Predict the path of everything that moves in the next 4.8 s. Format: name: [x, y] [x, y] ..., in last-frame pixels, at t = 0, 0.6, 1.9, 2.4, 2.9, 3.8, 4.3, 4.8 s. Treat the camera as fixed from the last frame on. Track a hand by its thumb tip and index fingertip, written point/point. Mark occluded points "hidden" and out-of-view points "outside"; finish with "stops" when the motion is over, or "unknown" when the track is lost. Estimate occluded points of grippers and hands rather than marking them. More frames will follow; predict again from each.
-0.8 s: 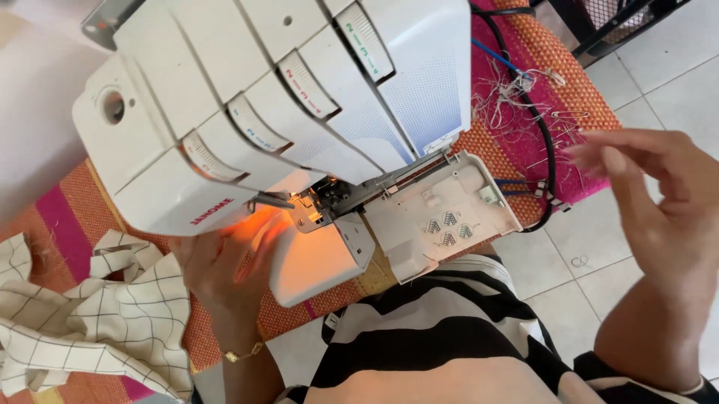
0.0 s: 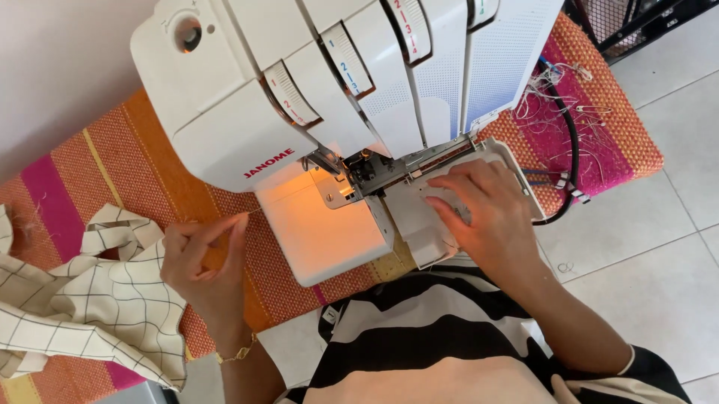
thin sewing thread: [281, 199] [266, 209] hidden hidden hidden [277, 215] hidden hidden
left hand: [243, 215]/[237, 215] [219, 234]/[220, 238] [197, 240]/[197, 237] [191, 248]/[189, 243] [188, 251]/[195, 247] [190, 247]/[200, 253] [190, 245]/[183, 229] [185, 247]/[154, 226]
right hand: [428, 196]/[437, 183] [569, 42]/[533, 16] unknown

